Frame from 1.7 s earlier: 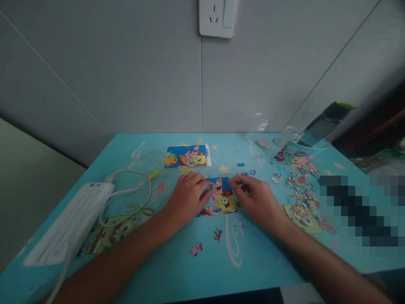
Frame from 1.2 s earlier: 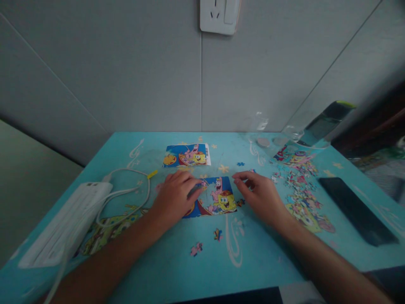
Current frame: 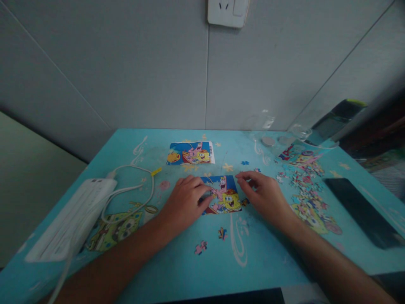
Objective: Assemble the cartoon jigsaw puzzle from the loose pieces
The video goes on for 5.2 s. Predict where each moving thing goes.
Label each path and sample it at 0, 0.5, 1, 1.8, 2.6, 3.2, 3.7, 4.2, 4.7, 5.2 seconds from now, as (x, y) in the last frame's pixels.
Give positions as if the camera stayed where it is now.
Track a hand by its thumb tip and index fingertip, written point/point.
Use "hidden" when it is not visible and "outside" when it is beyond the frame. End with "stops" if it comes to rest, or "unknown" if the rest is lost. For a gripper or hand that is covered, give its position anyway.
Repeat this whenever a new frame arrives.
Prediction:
small pink patterned jigsaw piece: hidden (257, 170) (259, 170) (242, 173) (228, 186) (229, 185) (229, 180) (219, 193) (217, 196) (216, 196)
left hand: (212, 197)/(212, 192) (209, 194)/(210, 189) (206, 192)/(208, 185) (212, 203)/(213, 196) (221, 237)/(221, 234) (219, 243)/(222, 241) (224, 260)/(216, 260) (226, 266)/(219, 268) stops
right hand: (242, 181)/(236, 180) (271, 159)/(267, 158) (263, 172)/(260, 169) (244, 177)/(241, 174) (235, 190)/(227, 190) (241, 183)/(228, 187) (237, 186)/(227, 184) (224, 197)/(219, 196) (222, 200)/(215, 197) (220, 200)/(213, 198)

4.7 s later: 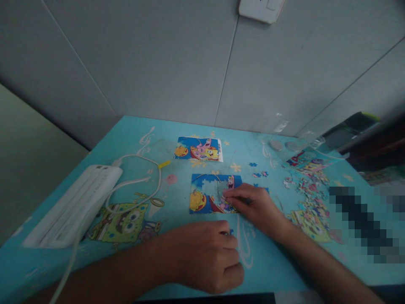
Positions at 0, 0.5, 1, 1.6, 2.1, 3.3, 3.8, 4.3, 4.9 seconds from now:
left hand: (235, 268)/(226, 270) (234, 265)/(226, 268) (235, 265)/(226, 266) (234, 265)/(226, 267) (235, 265)/(226, 267) (234, 265)/(227, 268) (235, 264)/(226, 267) (234, 260)/(228, 261) (221, 201)/(222, 194)
right hand: (230, 200)/(223, 196) (228, 199)/(222, 198) (233, 195)/(227, 194) (230, 197)/(223, 195) (226, 204)/(220, 195) (226, 197)/(222, 200) (225, 200)/(220, 200) (243, 184)/(234, 183) (246, 183)/(238, 182)

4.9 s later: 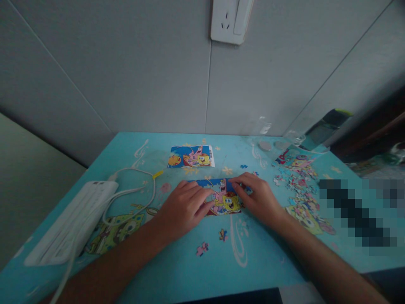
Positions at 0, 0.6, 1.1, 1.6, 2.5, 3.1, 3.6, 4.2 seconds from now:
left hand: (213, 203)/(214, 197) (207, 198)/(207, 193) (207, 200)/(206, 196) (206, 199)/(204, 195) (204, 195)/(203, 193) (190, 179)/(189, 173) (193, 181)/(192, 174) (197, 184)/(195, 180)
right hand: (235, 185)/(228, 184) (236, 187)/(228, 186) (236, 187)/(228, 187) (235, 187)/(228, 188) (225, 247)/(223, 237) (243, 186)/(236, 185) (246, 183)/(241, 182) (205, 252)/(199, 242)

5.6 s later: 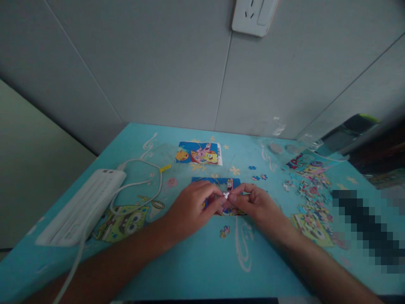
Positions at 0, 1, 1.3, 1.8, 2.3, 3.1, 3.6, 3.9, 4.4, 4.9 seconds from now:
pink jigsaw piece: (226, 196) (223, 194) (222, 197) (217, 190) (221, 192) (220, 192) (218, 187) (216, 184) (218, 190) (224, 210)
left hand: (223, 200)/(222, 203) (220, 192)/(222, 195) (223, 196)/(224, 198) (218, 192)/(221, 188) (221, 192)/(223, 189) (220, 193)/(222, 191) (218, 188)/(219, 189) (216, 184)/(219, 183) (215, 192)/(219, 192) (220, 212)/(226, 211)
right hand: (228, 196)/(231, 198) (232, 195)/(226, 194) (226, 198)/(223, 196) (237, 188)/(232, 187) (237, 192)/(231, 191) (236, 194)/(231, 193) (236, 194)/(231, 193) (230, 211)/(222, 211) (229, 256)/(219, 254) (260, 184)/(256, 180)

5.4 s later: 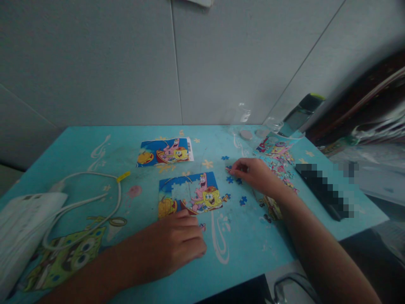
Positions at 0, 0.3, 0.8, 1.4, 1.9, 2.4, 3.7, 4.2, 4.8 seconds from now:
blue and pink jigsaw piece: (229, 167) (229, 167) (229, 167) (230, 169) (230, 173) (230, 173) (202, 210) (189, 189) (193, 187)
left hand: (200, 248)/(199, 256) (200, 247)/(197, 257) (200, 244)/(198, 253) (203, 242)/(198, 250) (203, 243)/(199, 248) (203, 244)/(202, 249) (199, 213)/(201, 214) (186, 191)/(192, 189) (187, 190)/(192, 185)
right hand: (232, 172)/(233, 173) (236, 168)/(236, 169) (233, 182)/(232, 180) (231, 169)/(230, 168) (232, 174)/(232, 173) (235, 174)/(233, 170) (206, 208)/(205, 208) (231, 170)/(227, 169) (209, 184)/(203, 181)

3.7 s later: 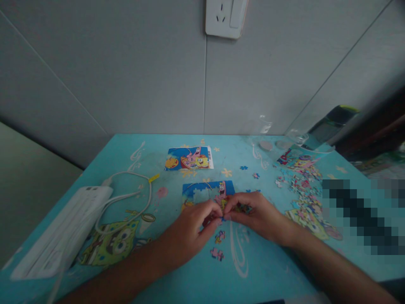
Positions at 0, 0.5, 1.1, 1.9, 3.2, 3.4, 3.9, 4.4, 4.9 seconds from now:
blue and pink jigsaw piece: (223, 217) (210, 195) (214, 194) (211, 192) hidden hidden hidden hidden hidden
left hand: (219, 220)/(221, 221) (207, 197)/(212, 196) (208, 196)/(212, 192) (213, 214)/(211, 209) (213, 215)/(213, 213) (213, 214)/(211, 216) (213, 215)/(216, 212) stops
right hand: (227, 215)/(226, 216) (250, 180)/(245, 179) (229, 192)/(223, 189) (216, 194)/(214, 195) (212, 196)/(204, 193) (211, 198)/(203, 196) (235, 175)/(229, 171) (253, 166)/(251, 162) (254, 165)/(250, 163)

